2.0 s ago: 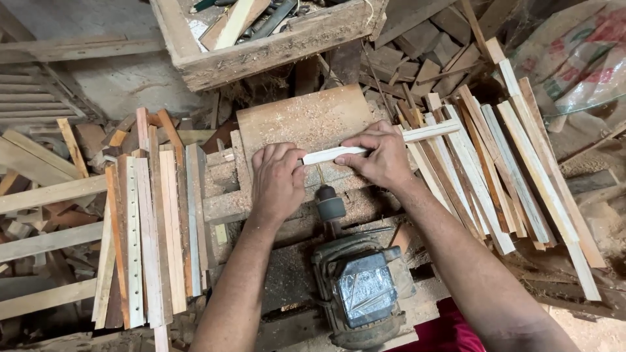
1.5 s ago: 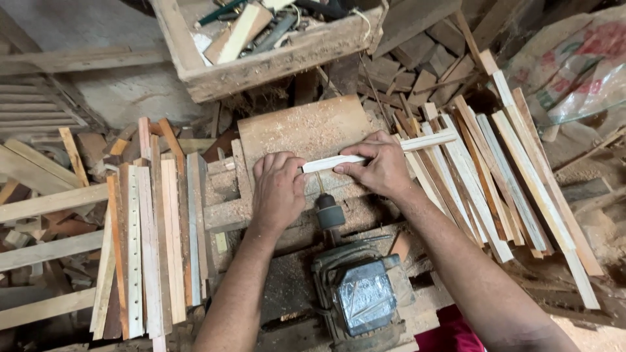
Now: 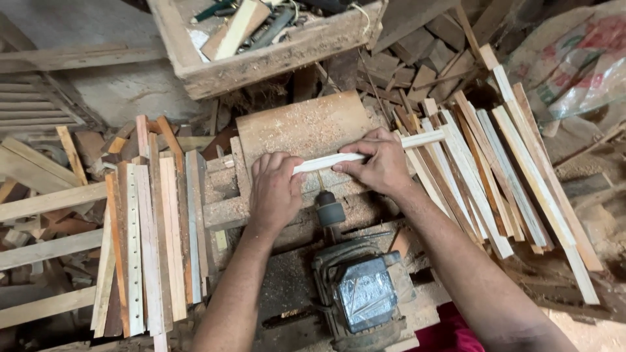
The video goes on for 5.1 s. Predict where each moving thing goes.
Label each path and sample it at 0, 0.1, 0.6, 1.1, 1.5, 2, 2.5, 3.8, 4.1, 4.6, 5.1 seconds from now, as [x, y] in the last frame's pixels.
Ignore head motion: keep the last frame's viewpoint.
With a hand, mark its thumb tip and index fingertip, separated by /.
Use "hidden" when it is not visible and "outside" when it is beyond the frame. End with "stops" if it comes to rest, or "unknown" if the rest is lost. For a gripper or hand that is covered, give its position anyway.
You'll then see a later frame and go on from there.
pale wooden strip: [358, 154] [353, 151] [348, 153] [348, 156] [340, 152] [337, 155] [338, 157] [328, 160] [328, 160] [317, 160] [317, 163]

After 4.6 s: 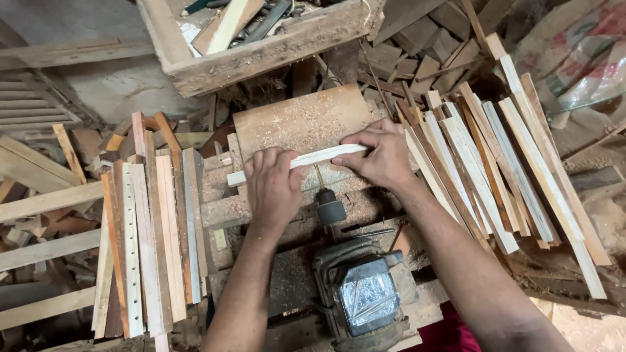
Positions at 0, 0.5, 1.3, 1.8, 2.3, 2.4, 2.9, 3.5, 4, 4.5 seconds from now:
pale wooden strip: [316, 157] [316, 161] [301, 161] [301, 165] [291, 160] [288, 163] [286, 168] [279, 164] [273, 170] [273, 174]
left hand: [302, 168]/[295, 159] [298, 171]/[297, 162] [298, 169]/[294, 159] [298, 170]/[295, 164] [286, 169]/[290, 161] [297, 167]/[297, 158] [301, 170]/[297, 163] [293, 169]/[294, 161] [302, 170]/[298, 161] [301, 173]/[300, 165]
right hand: [338, 161]/[346, 146] [340, 163]/[347, 149] [332, 162]/[336, 147] [335, 163]/[339, 151] [336, 158]/[342, 142] [332, 160]/[336, 146] [333, 164]/[338, 151] [333, 159]/[336, 144] [329, 164]/[331, 150] [330, 167]/[332, 153]

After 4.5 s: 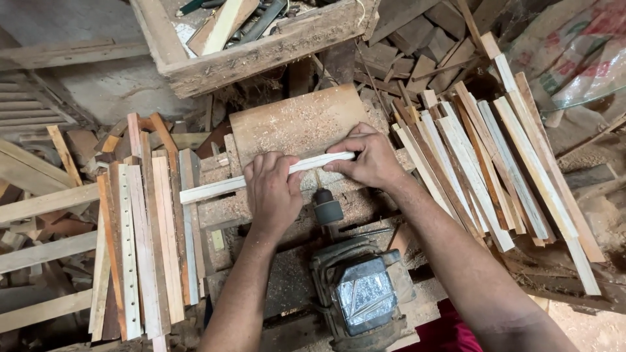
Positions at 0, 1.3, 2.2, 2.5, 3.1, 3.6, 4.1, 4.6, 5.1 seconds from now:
pale wooden strip: [270, 174] [254, 179] [238, 182] [239, 184] [309, 152] [370, 144] [374, 142] stops
left hand: [298, 173]/[297, 165] [298, 171]/[297, 165] [297, 167]/[298, 162] [297, 170]/[298, 165] [278, 170]/[274, 161] [297, 168]/[304, 158] [299, 169]/[301, 158] [301, 168]/[303, 162] [302, 171]/[304, 163]
right hand: [327, 167]/[329, 153] [329, 166]/[330, 152] [323, 164]/[323, 152] [324, 166]/[323, 155] [352, 146]/[351, 120] [328, 162]/[334, 147] [327, 161]/[338, 149] [328, 162]/[339, 152] [328, 163]/[340, 154]

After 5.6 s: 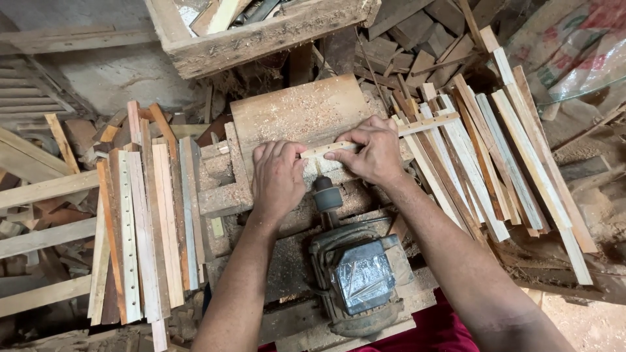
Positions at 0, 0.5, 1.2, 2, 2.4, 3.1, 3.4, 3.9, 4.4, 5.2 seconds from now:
pale wooden strip: [376, 136] [362, 132] [361, 136] [362, 142] [350, 134] [349, 140] [349, 140] [351, 142] [336, 137] [336, 142]
left hand: [304, 160]/[303, 153] [295, 158]/[293, 143] [291, 159]/[294, 154] [291, 162]/[296, 157] [281, 155]/[285, 146] [291, 157]/[290, 153] [293, 159]/[290, 154] [290, 158]/[292, 155] [285, 160]/[281, 152] [295, 153]/[297, 152]
right hand: [329, 152]/[341, 144] [333, 147]/[343, 134] [329, 150]/[341, 140] [331, 153]/[343, 144] [332, 141]/[343, 130] [331, 148]/[342, 138] [332, 149]/[344, 139] [333, 152]/[345, 142] [333, 142]/[345, 128] [333, 148]/[344, 138]

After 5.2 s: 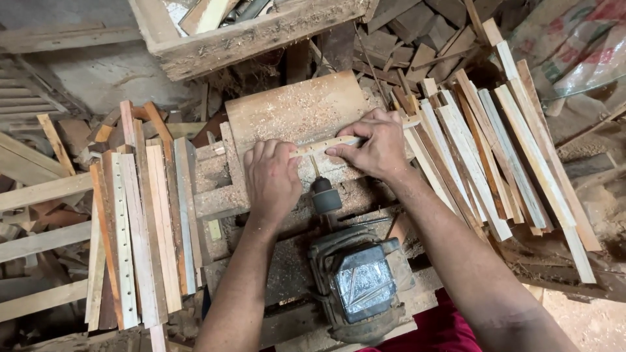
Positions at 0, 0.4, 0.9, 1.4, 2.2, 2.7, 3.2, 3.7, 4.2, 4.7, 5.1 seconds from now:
pale wooden strip: [335, 143] [337, 144] [338, 147] [321, 141] [321, 146] [321, 147] [322, 149] [324, 152] [309, 149] stops
right hand: [332, 149]/[343, 139] [332, 150]/[344, 139] [333, 153]/[346, 143] [338, 143]/[349, 125] [332, 148]/[344, 136] [333, 148]/[346, 138] [334, 152]/[346, 141] [336, 154]/[347, 143] [332, 148]/[343, 134] stops

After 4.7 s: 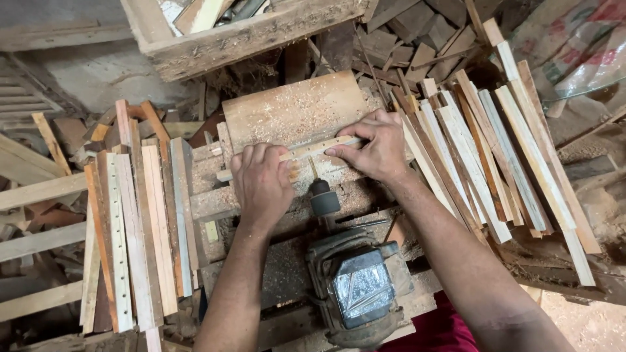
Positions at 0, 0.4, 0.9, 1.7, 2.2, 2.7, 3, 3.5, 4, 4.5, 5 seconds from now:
pale wooden strip: [306, 153] [307, 154] [308, 161] [291, 154] [291, 157] [292, 159] [293, 164] [278, 151] [276, 159] [278, 161] [279, 167]
right hand: [331, 151]/[342, 137] [331, 151]/[342, 139] [334, 156]/[345, 146] [326, 151]/[336, 136] [325, 153]/[336, 139] [327, 154]/[338, 143] [328, 159]/[338, 148] [326, 149]/[331, 138] [326, 153]/[331, 141] [326, 154]/[332, 143] [325, 160]/[332, 150]

